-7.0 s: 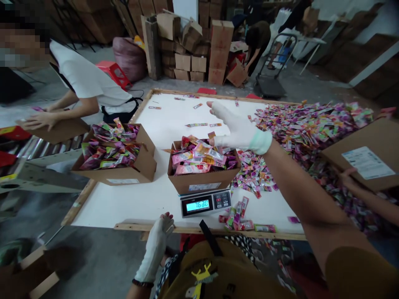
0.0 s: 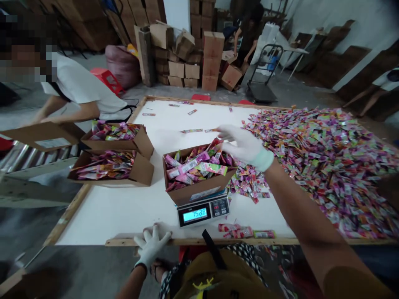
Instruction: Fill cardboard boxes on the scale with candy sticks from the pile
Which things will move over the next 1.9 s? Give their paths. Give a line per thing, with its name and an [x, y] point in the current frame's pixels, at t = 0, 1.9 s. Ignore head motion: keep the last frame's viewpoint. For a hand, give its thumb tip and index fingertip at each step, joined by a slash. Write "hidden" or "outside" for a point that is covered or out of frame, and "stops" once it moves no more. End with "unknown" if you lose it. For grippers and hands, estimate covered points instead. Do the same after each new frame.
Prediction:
right hand: [221, 147]/[215, 134] [260, 188]/[261, 187]

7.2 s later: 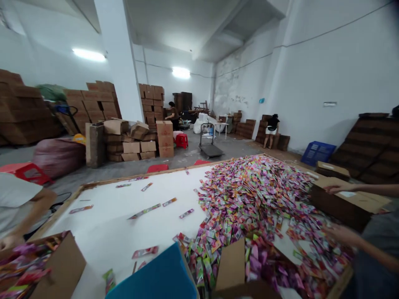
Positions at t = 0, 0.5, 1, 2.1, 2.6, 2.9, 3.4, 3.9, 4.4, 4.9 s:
open cardboard box of candy: hidden [233, 283] outside outside stops
handful of candy sticks: hidden hidden hidden hidden hidden outside [145, 276] hidden hidden hidden

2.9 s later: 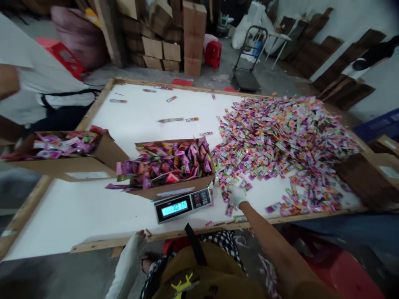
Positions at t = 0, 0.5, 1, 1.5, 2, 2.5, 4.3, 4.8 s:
handful of candy sticks: [228, 191] [170, 150] hidden hidden hidden hidden hidden hidden
handful of candy sticks: hidden hidden hidden hidden hidden hidden [187, 149] [181, 163]
right hand: [231, 192]/[230, 193] [192, 155]/[184, 151] [221, 185]/[222, 184] [223, 187]/[226, 187] unknown

